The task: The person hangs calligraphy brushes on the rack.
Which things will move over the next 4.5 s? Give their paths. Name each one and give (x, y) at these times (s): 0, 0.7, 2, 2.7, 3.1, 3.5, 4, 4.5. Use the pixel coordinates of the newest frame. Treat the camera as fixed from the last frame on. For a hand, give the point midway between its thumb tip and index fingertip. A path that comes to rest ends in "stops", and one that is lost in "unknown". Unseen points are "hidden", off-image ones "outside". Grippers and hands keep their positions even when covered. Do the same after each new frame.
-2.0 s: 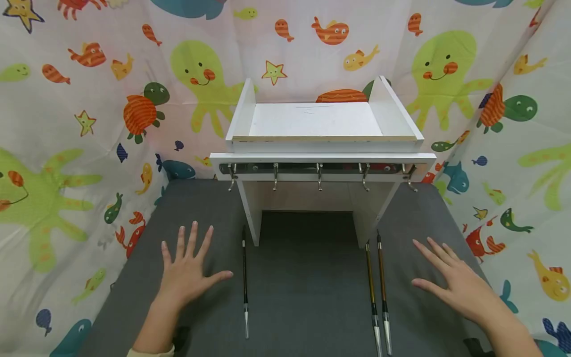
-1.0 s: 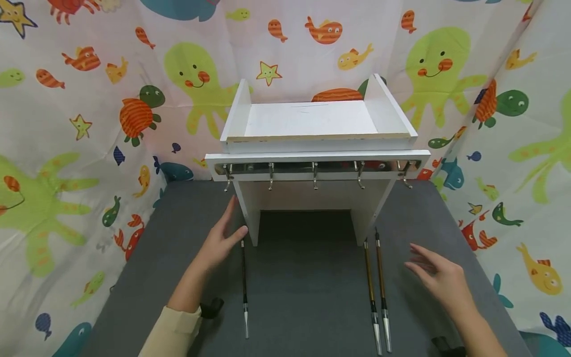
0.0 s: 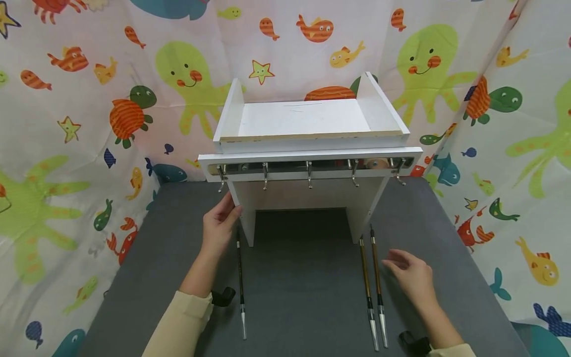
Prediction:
reddish-brown calligraphy brush: (378, 286) (378, 285) (384, 278) (392, 263) (397, 255) (396, 252) (375, 252) (361, 255)
right hand: (387, 255) (378, 261) (384, 257) (392, 244) (397, 238) (398, 238) (375, 240) (360, 243)

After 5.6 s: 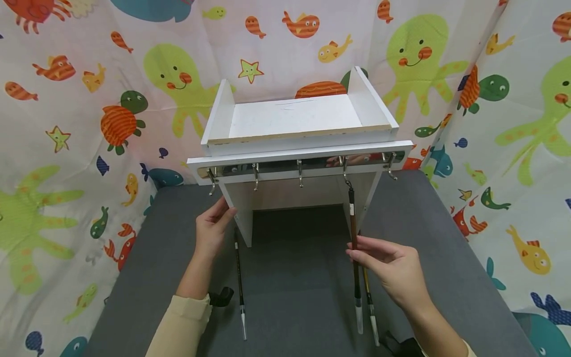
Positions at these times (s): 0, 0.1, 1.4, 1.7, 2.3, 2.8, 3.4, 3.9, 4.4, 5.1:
reddish-brown calligraphy brush: (355, 259) (355, 258) (345, 237) (342, 230) (341, 219) stops
right hand: (355, 244) (354, 244) (342, 231) (341, 228) (356, 223) (370, 233) (366, 249) (365, 259) (367, 262) (371, 260)

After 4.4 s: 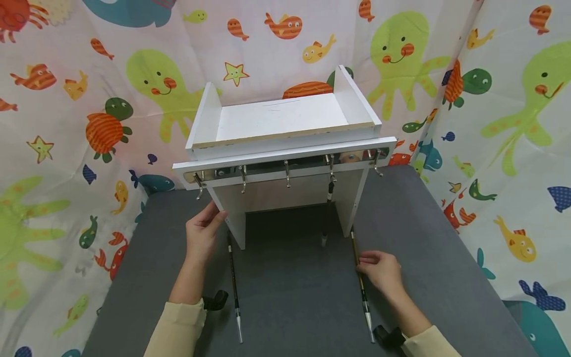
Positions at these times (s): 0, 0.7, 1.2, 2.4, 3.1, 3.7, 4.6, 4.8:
golden-brown calligraphy brush: (361, 284) (366, 275) (362, 265) (364, 243) (331, 249) (310, 252) (304, 250) (303, 246)
right hand: (360, 259) (363, 256) (362, 246) (362, 240) (330, 249) (310, 247) (305, 243) (303, 242)

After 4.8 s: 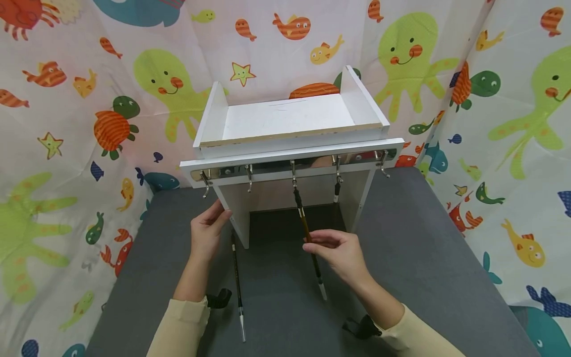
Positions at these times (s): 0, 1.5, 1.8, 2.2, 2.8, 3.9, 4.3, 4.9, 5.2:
golden-brown calligraphy brush: (310, 245) (288, 222) stops
left hand: (230, 204) (230, 204) (230, 204) (231, 204) (225, 204) (229, 246) (237, 260) (238, 265) (234, 264)
right hand: (308, 242) (362, 211) (381, 190) (367, 192) (363, 194) stops

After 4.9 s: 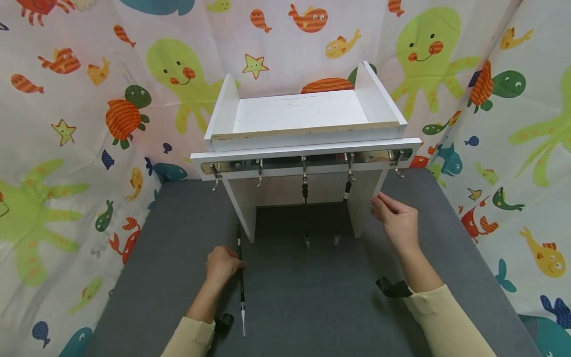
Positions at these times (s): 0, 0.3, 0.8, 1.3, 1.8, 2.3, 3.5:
dark thin calligraphy brush: (242, 280) (237, 278) (233, 273) (223, 269) (240, 267) (260, 255) (262, 245)
left hand: (244, 260) (240, 259) (235, 252) (227, 251) (246, 257) (266, 245) (268, 233)

